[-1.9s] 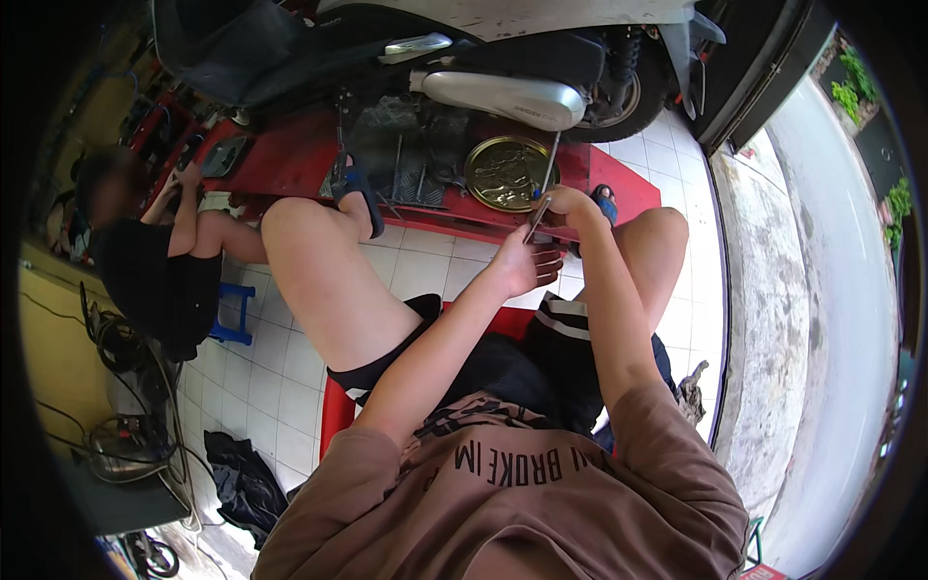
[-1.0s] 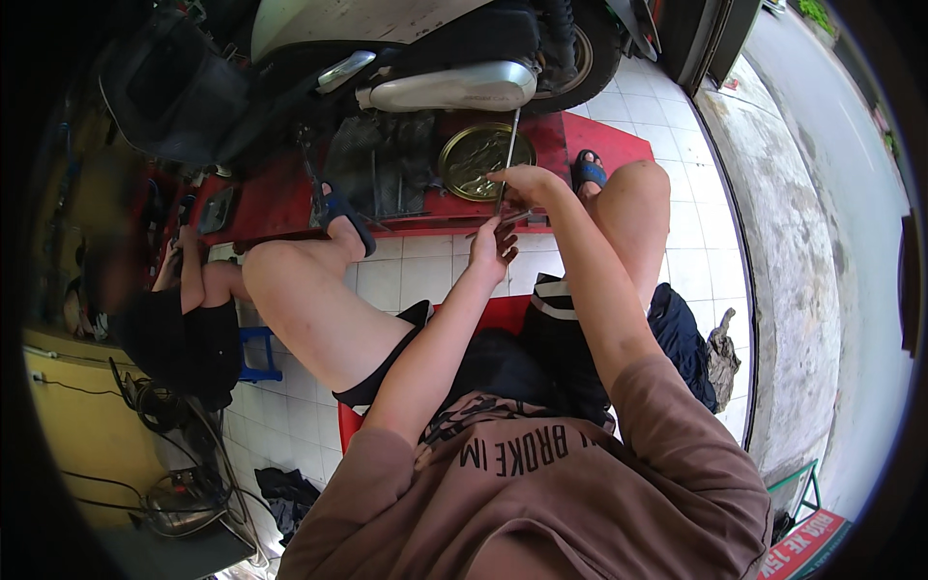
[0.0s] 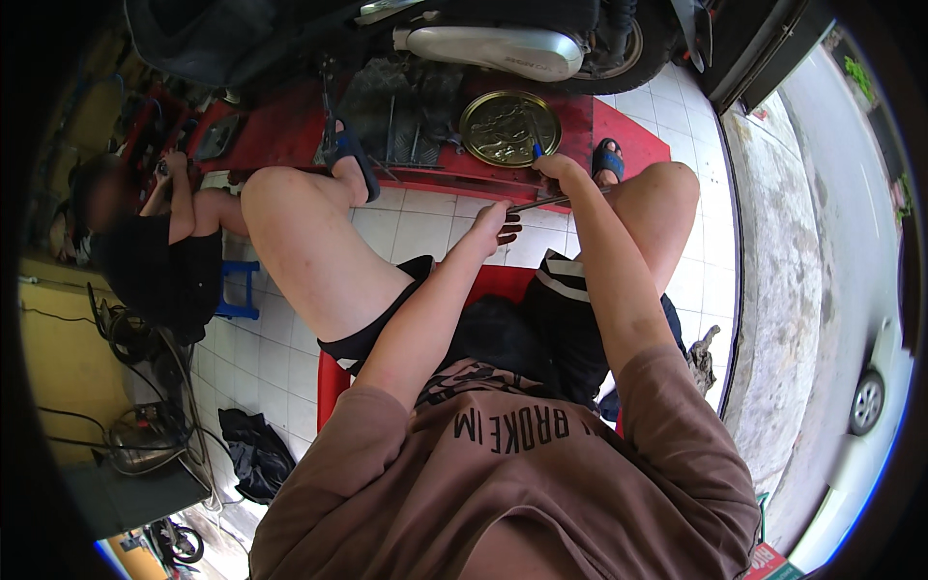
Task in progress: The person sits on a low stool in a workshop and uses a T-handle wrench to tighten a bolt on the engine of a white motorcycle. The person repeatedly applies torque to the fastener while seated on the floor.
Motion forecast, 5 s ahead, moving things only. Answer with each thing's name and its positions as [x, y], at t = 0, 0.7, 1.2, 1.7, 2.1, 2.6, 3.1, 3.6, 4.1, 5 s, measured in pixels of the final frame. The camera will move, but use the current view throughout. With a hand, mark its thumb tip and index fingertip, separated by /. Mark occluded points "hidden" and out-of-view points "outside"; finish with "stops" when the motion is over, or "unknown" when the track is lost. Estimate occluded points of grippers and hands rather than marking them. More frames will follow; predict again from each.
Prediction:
metal T-handle wrench: [548, 181] [537, 154] [520, 148] [526, 140] [523, 101] [504, 99] [495, 90] [489, 96] [487, 107] [572, 136]
small metal bolt: hidden hidden hidden [526, 133] [464, 101] [398, 38] [406, 14] [408, 3] [449, 1] hidden
left hand: [510, 201]/[516, 209] [519, 161]/[511, 156] [537, 147]/[534, 133] [534, 135]/[529, 131] [464, 98]/[462, 100] [399, 40]/[403, 33] [424, 23]/[422, 24] [435, 13]/[427, 19] [462, 18]/[457, 28] [589, 81]/[581, 74]
right hand: [530, 165]/[536, 177] [555, 161]/[564, 167] [542, 158]/[553, 169] [534, 150]/[546, 156] [531, 123]/[547, 135] [518, 115]/[535, 136] [516, 110]/[535, 138] [505, 113]/[515, 149] [496, 122]/[497, 158] [570, 140]/[553, 163]

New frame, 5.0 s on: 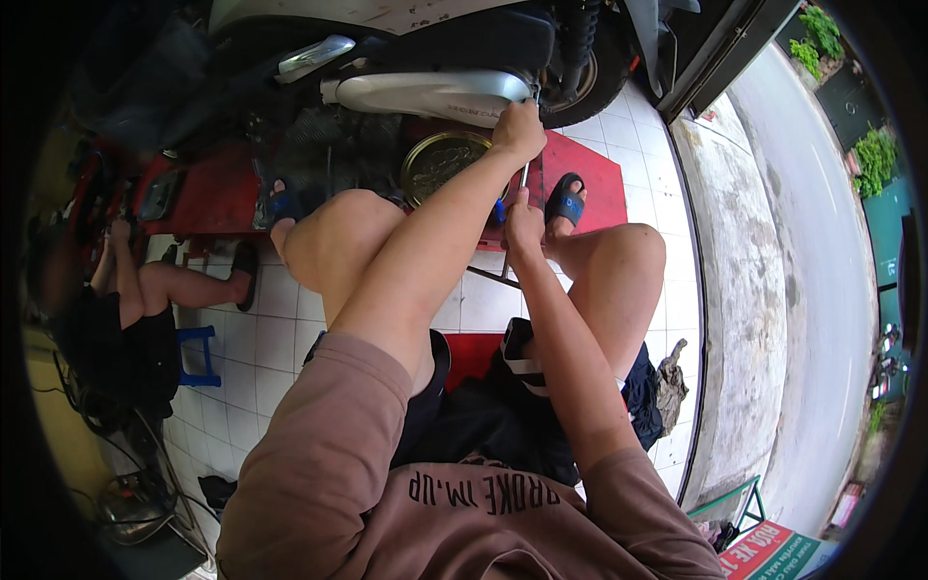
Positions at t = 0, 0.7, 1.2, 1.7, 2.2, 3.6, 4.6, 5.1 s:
metal T-handle wrench: [523, 186] [527, 179] [529, 172] [529, 173] [523, 180] [521, 173] stops
left hand: [540, 123]/[531, 115] [539, 121]/[530, 113] [538, 124]/[520, 122] [487, 245]/[473, 242] [505, 213]/[491, 193] [530, 282]/[497, 275] [526, 292]/[507, 237] [517, 282]/[498, 228]
right hand: [522, 190]/[504, 216] [525, 188]/[510, 213] [527, 173]/[516, 198] [525, 150]/[525, 170] [506, 205]/[499, 210] [526, 200]/[517, 203] [526, 179]/[512, 179] [530, 174]/[513, 176]

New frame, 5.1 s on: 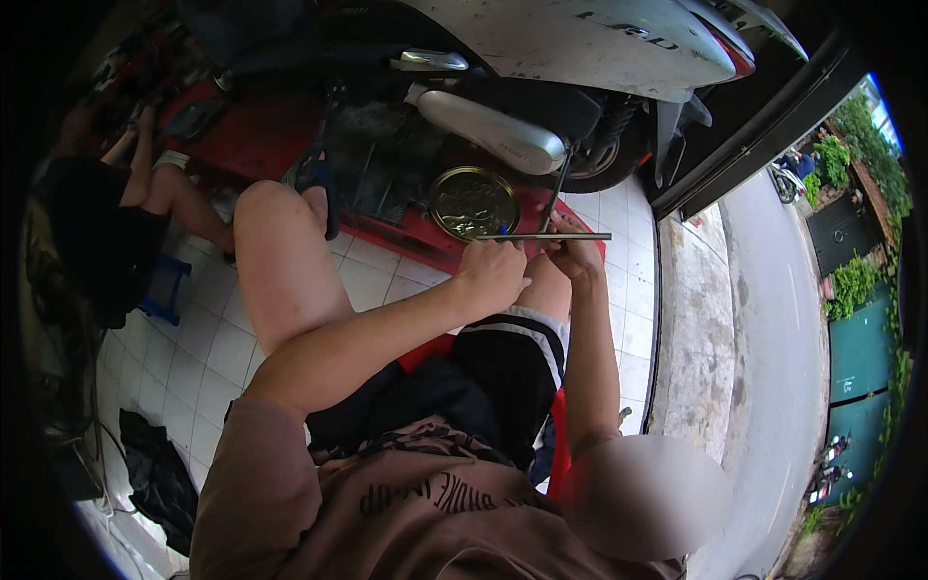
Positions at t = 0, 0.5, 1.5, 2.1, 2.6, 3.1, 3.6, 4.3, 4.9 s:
left hand: [526, 284]/[522, 239] [527, 270]/[531, 226] [517, 281]/[530, 233] [521, 288]/[535, 243] [513, 274]/[501, 241] [548, 239]/[543, 238] [545, 255]/[543, 233] [547, 269]/[529, 266] [553, 273]/[538, 261]

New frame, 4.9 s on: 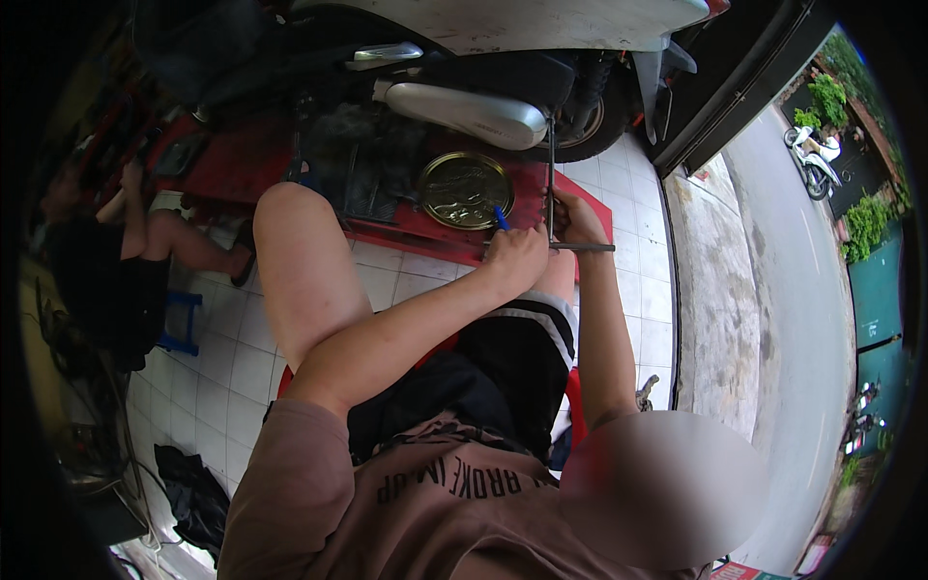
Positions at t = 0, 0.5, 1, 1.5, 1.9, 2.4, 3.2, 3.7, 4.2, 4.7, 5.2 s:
left hand: [552, 251]/[534, 241] [550, 248]/[532, 241] [540, 251]/[522, 247] [536, 260]/[520, 248] [539, 257]/[524, 250] [545, 250]/[530, 245] [543, 259]/[536, 251] [533, 261]/[533, 252] [527, 258]/[531, 252] stops

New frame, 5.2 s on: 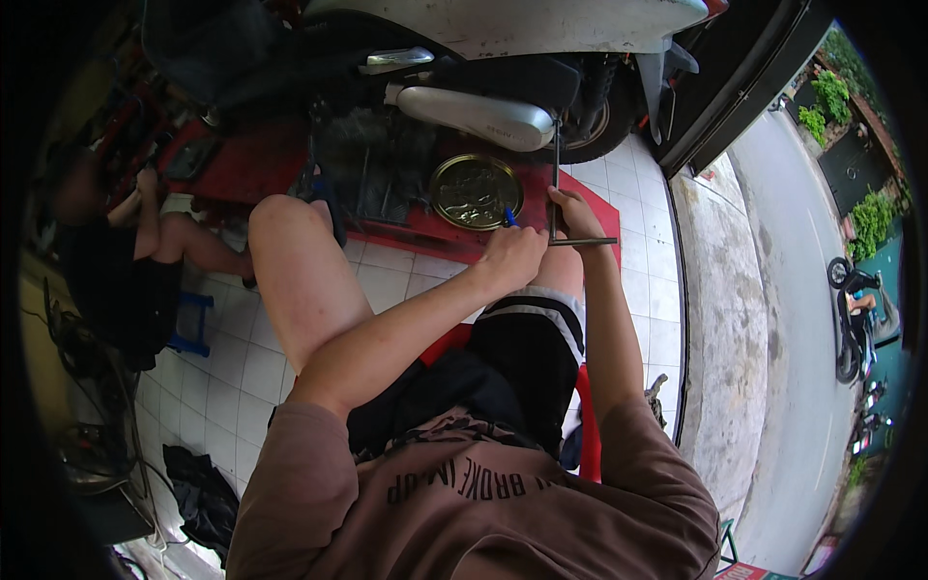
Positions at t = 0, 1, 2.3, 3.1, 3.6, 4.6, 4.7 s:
metal T-handle wrench: [555, 186] [555, 189] [537, 182] [532, 185] [539, 192] [553, 193] [553, 192]
left hand: [537, 248]/[534, 243] [539, 251]/[533, 245] [531, 231]/[522, 233] [511, 231]/[506, 243] [532, 231]/[520, 248] [521, 288]/[505, 275] [524, 281]/[505, 269]
right hand: [550, 187]/[549, 204] [548, 188]/[552, 206] [536, 200]/[528, 204] [520, 197]/[519, 206] [533, 189]/[528, 198] [551, 176]/[550, 193] [551, 177]/[551, 193]

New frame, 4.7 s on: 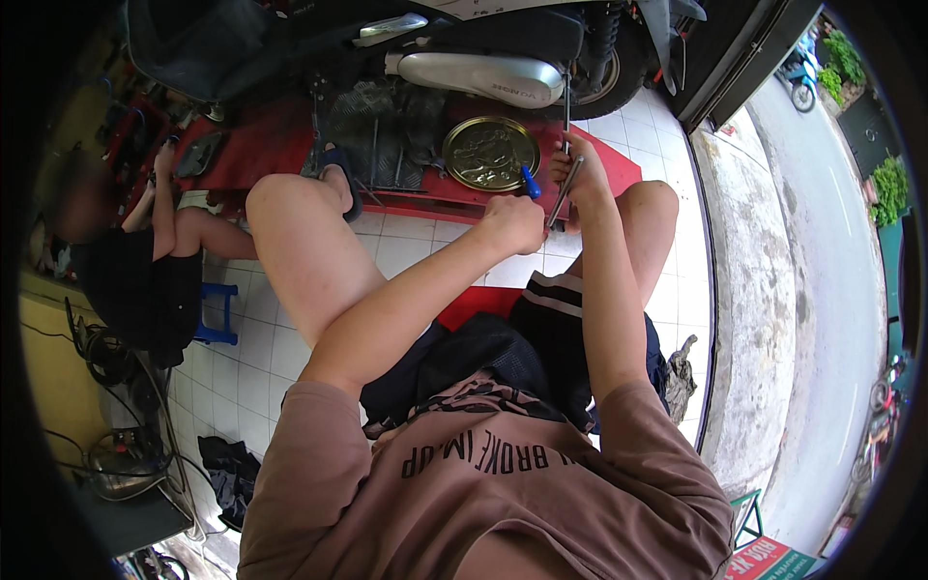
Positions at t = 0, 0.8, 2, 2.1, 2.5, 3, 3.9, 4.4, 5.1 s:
metal T-handle wrench: [566, 145] [542, 146] [483, 145] [485, 143] [474, 144] [480, 152] [485, 155] [488, 155] [492, 150]
left hand: [542, 239]/[523, 228] [554, 219]/[522, 211] [513, 185]/[502, 177] [513, 185]/[501, 180] [497, 183]/[485, 184] [472, 169]/[461, 179] [494, 204]/[483, 193] [498, 204]/[489, 207] [503, 204]/[493, 203]
right hand: [563, 130]/[564, 147] [527, 141]/[538, 155] [486, 154]/[477, 159] [486, 155]/[477, 160] [479, 156]/[469, 159] [468, 163]/[464, 171] [487, 184]/[476, 181] [495, 187]/[480, 178] [497, 184]/[485, 175]

